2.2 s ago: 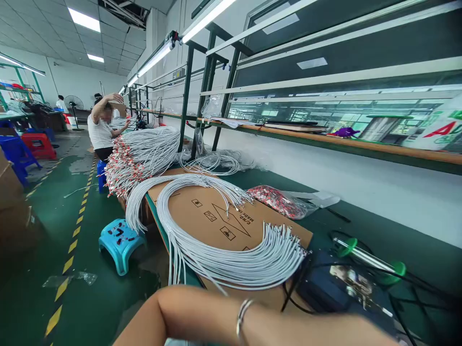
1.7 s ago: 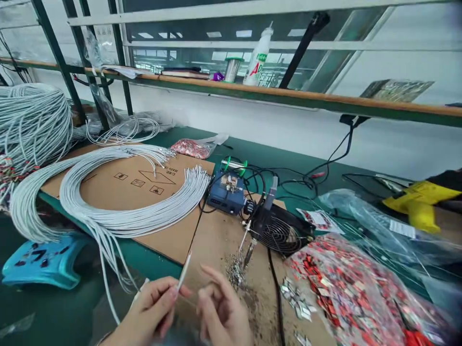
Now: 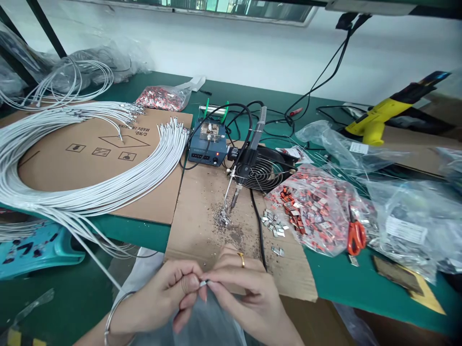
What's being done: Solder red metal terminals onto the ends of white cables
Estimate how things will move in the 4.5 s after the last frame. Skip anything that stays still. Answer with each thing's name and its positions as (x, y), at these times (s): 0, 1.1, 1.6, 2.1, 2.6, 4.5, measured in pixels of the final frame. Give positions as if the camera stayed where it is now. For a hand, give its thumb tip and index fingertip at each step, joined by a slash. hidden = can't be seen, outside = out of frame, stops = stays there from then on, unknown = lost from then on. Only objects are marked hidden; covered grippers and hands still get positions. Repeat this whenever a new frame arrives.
white cable: (112, 280) hidden hidden outside (133, 340) (216, 239)

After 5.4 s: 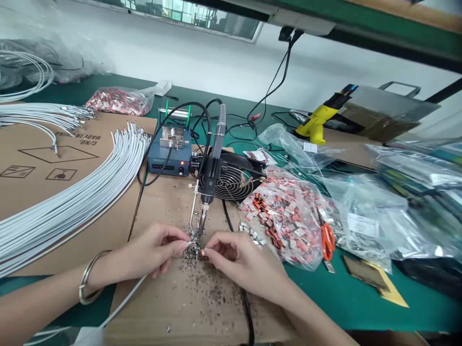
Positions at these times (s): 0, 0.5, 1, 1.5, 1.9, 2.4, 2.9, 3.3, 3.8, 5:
white cable: (128, 296) (126, 295) (126, 294) (128, 294) (130, 292) (129, 292) (124, 289) (126, 288) (128, 285) (125, 291)
red metal terminal: (203, 252) (200, 237) (201, 237) (203, 239) (202, 240) stops
left hand: (189, 244)/(189, 248) (193, 242)/(197, 245) (194, 239)/(195, 244) (194, 239)/(196, 244) (195, 241)/(197, 248) (192, 240)/(192, 243) (197, 236)/(195, 249) (199, 239)/(197, 252) (197, 241)/(196, 253) (196, 243)/(197, 252)
right hand: (205, 252)/(207, 261) (201, 238)/(202, 237) (201, 238)/(202, 235) (203, 240)/(202, 238) (205, 240)/(204, 238) (203, 239)/(202, 238) (202, 239)/(201, 237) (205, 240)/(203, 240) stops

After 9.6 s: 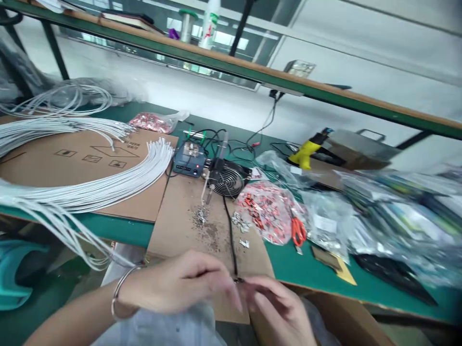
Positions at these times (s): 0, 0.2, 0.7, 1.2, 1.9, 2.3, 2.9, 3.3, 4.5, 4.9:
white cable: (123, 261) (113, 272) (135, 276) (135, 279) (132, 284) (130, 285) (133, 289) (127, 286) (127, 288) (154, 280)
left hand: (234, 277)/(241, 311) (209, 275)/(203, 283) (201, 286)/(196, 292) (199, 287)/(199, 294) (197, 286)/(201, 291) (197, 280)/(200, 281) (195, 276)/(202, 274) (190, 277)/(200, 280) (195, 281)/(201, 283) unknown
right hand: (256, 295)/(248, 284) (217, 283)/(212, 274) (204, 285)/(204, 286) (207, 287)/(205, 283) (206, 282)/(210, 292) (204, 274)/(204, 278) (204, 268)/(205, 280) (201, 280)/(200, 281) unknown

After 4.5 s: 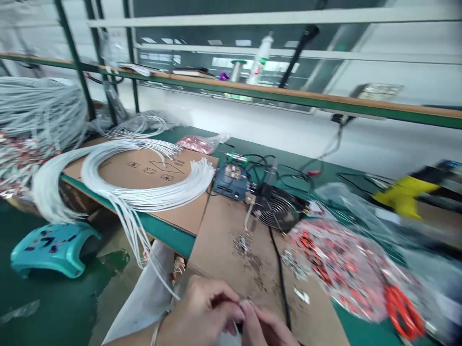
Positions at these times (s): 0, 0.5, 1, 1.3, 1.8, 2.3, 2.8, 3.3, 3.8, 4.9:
white cable: (169, 287) (193, 289) (221, 290) (228, 299) (231, 286) (219, 262) (219, 250) (198, 248) (201, 242) (204, 239)
red metal terminal: hidden hidden hidden hidden hidden hidden (305, 249) (269, 253) (251, 235) (253, 234)

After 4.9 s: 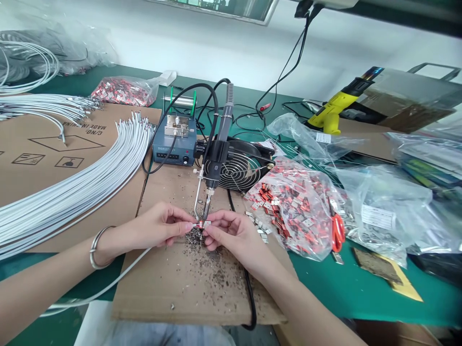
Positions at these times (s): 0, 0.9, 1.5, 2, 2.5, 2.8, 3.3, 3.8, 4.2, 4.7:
left hand: (196, 227)/(197, 230) (199, 228)/(199, 234) (199, 228)/(199, 235) (200, 230)/(201, 237) (200, 227)/(200, 236) (199, 228)/(200, 234) (199, 229)/(200, 236) stops

